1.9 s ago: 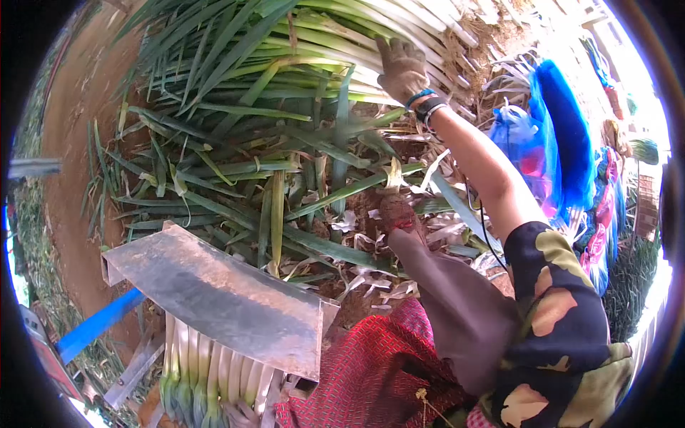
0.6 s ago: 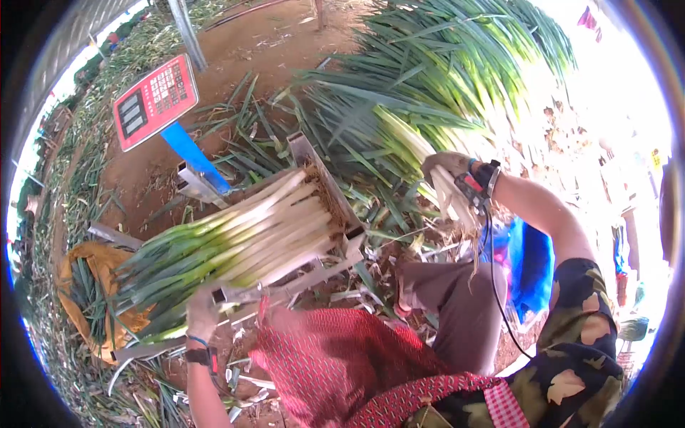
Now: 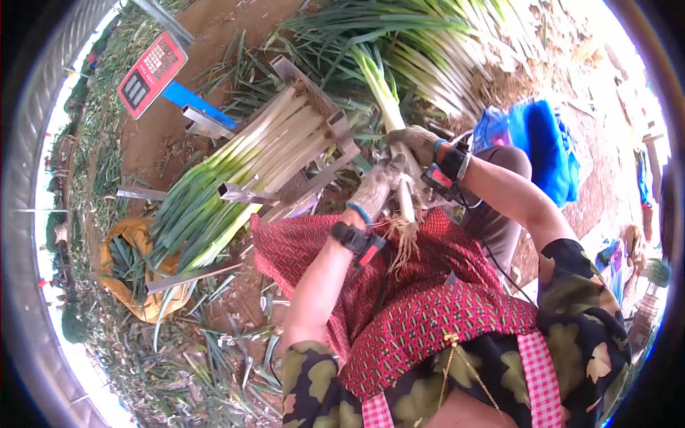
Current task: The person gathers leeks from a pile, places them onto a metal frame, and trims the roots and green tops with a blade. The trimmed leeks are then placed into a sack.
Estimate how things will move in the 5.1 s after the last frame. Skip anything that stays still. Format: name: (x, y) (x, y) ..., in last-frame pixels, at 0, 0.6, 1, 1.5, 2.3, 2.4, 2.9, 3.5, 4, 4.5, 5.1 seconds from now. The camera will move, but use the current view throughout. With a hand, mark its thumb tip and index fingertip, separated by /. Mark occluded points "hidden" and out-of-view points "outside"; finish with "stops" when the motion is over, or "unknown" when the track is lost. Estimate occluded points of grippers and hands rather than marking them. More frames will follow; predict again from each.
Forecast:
bunch of leeks: (382, 94) (380, 115) (382, 124) (387, 122) (392, 121) (392, 120) (392, 117) (388, 116) (385, 124) (401, 111) (389, 95)
left hand: (398, 162)/(405, 172) (388, 185)/(393, 189) (393, 191)/(380, 192) (378, 215)/(373, 208) (371, 197)/(371, 204) (378, 193)/(378, 200) (380, 199)/(378, 199) (390, 187)/(385, 194) (386, 208)/(381, 205) (422, 220)/(419, 224) (386, 95)/(406, 104)
right hand: (386, 144)/(387, 145) (379, 180)/(374, 174) (374, 175)/(373, 175) (367, 178)/(368, 171) (377, 160)/(372, 168) (375, 169)/(371, 174) (381, 176)/(384, 184) (376, 183)/(381, 198) (376, 180)/(376, 196) (392, 149)/(385, 163) (440, 125)/(427, 124)

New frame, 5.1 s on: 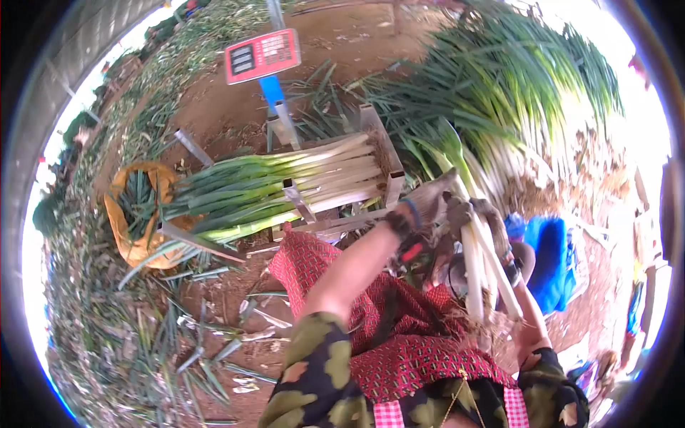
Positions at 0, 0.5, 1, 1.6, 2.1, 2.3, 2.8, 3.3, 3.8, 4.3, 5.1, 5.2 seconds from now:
bunch of leeks: (454, 171) (440, 77) (205, 138) (287, 162) (272, 166) (269, 169) (259, 176) stops
withered yellow leek leaf: hidden hidden hidden hidden hidden hidden (234, 202) (213, 209) (225, 172) (233, 172) (274, 163) (315, 123)
left hand: (451, 170)/(459, 184) (453, 71)/(459, 76) (225, 125)/(222, 117) (281, 189)/(269, 164) (288, 197)/(280, 174) unknown
right hand: (480, 207)/(469, 204) (473, 196)/(458, 184) (305, 154)/(300, 108) (336, 179)/(332, 157) (331, 178)/(329, 154) (366, 153)/(357, 133) (486, 189)/(485, 181) (487, 206)/(486, 198) (469, 163)/(466, 154) (271, 186)/(268, 181) (274, 166)/(279, 172) (314, 126)/(314, 131)

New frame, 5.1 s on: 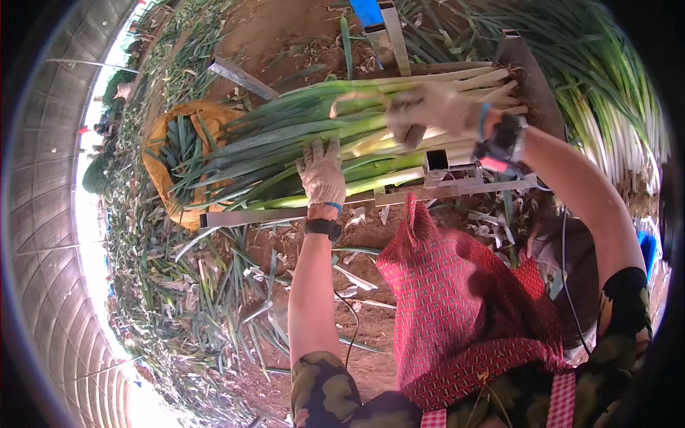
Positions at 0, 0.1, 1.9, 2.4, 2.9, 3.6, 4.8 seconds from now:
bunch of leeks: hidden hidden (573, 122) (570, 119) (566, 117) (562, 117) (641, 236)
withered yellow leek leaf: (387, 104) (475, 52) hidden hidden hidden hidden hidden
right hand: (393, 114)/(397, 120) (489, 63)/(476, 68) unknown

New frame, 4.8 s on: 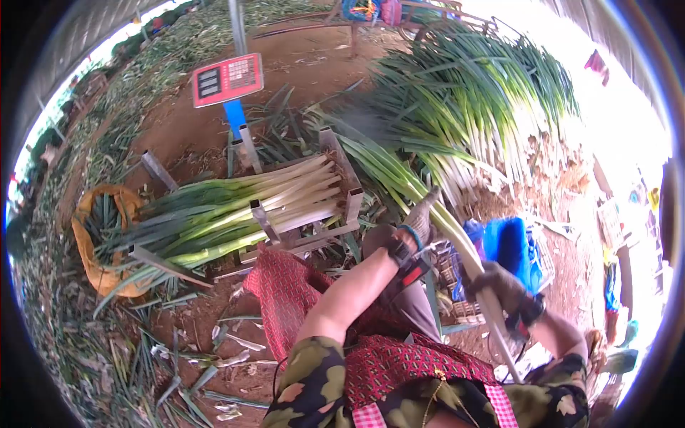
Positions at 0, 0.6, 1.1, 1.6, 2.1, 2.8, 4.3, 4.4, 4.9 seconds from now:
bunch of leeks: (415, 195) (286, 68) (221, 202) (245, 204) (254, 205) (245, 205) hidden hidden hidden
bunch of leeks: hidden hidden hidden hidden hidden (371, 165) (405, 181) stops
left hand: (434, 187)/(442, 198) (209, 17)/(233, 20) (186, 207)/(206, 209) (239, 214)/(232, 191) (249, 220)/(248, 194) (252, 233)/(236, 209) (239, 249)/(224, 224) (235, 252)/(218, 229) (234, 250)/(220, 229)
right hand: (472, 288)/(466, 278) (382, 142)/(375, 106) (268, 182)/(256, 177) (280, 207)/(276, 194) (318, 212)/(319, 202) (301, 213)/(295, 193) (411, 203)/(423, 184) (409, 199)/(420, 186) (412, 198)/(419, 192)

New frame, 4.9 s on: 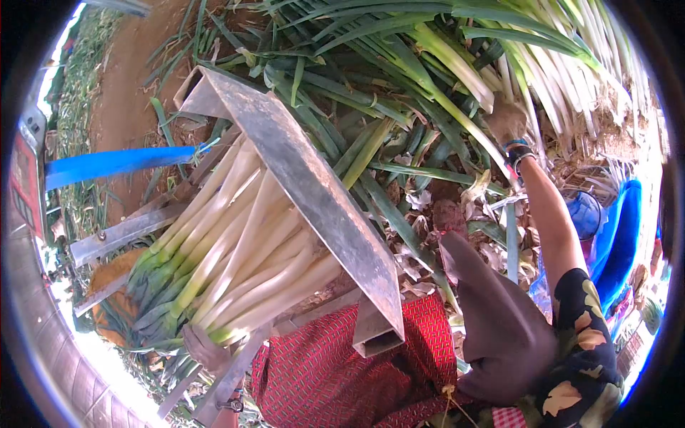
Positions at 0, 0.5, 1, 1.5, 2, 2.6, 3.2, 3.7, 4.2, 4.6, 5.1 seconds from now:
bunch of leeks: (455, 64) (444, 66) (554, 164) (542, 399) (435, 289) (442, 302) (500, 399) outside hidden hidden hidden
left hand: (227, 330)/(195, 324) (235, 340)/(192, 327) (175, 426)/(150, 419) unknown
right hand: (485, 111)/(497, 98) (483, 140)/(494, 124) (602, 314)/(585, 309) outside (428, 355)/(425, 339) (433, 378)/(422, 377) outside outside unknown

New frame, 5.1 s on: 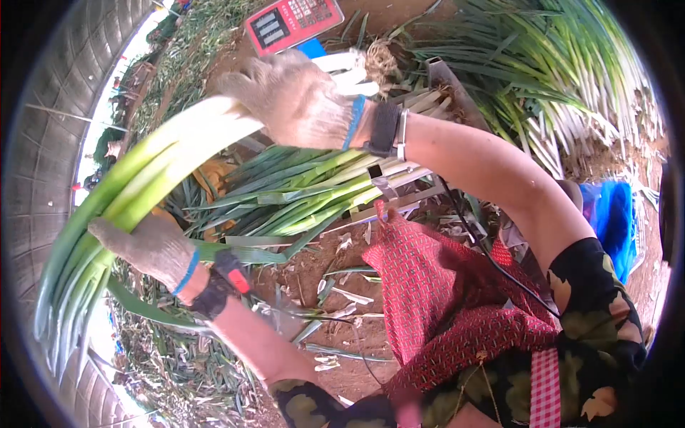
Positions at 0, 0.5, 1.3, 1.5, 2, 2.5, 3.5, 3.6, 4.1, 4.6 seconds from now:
bunch of leeks: (161, 163) (285, 143) (338, 137) (337, 136) (326, 138) (322, 143) (333, 128) (342, 127) stops
bunch of leeks: hidden hidden hidden hidden hidden hidden hidden hidden (520, 126) (509, 135)
left hand: (99, 218)/(103, 188) (294, 168)/(281, 174) (339, 142)/(323, 120) (340, 145)/(324, 120) (324, 146)/(310, 125) (321, 144)/(320, 142) (341, 148)/(332, 132) (358, 134)/(349, 124) (414, 157)/(404, 142) (408, 157)/(398, 150)
right hand: (253, 108)/(227, 89) (361, 100)/(339, 88) (389, 115)/(377, 98) (373, 110)/(368, 100) (383, 112)/(380, 95) (390, 117)/(383, 98) (407, 89)/(394, 69) (447, 48)/(437, 33) (540, 163)/(544, 162) (526, 174)/(529, 168)

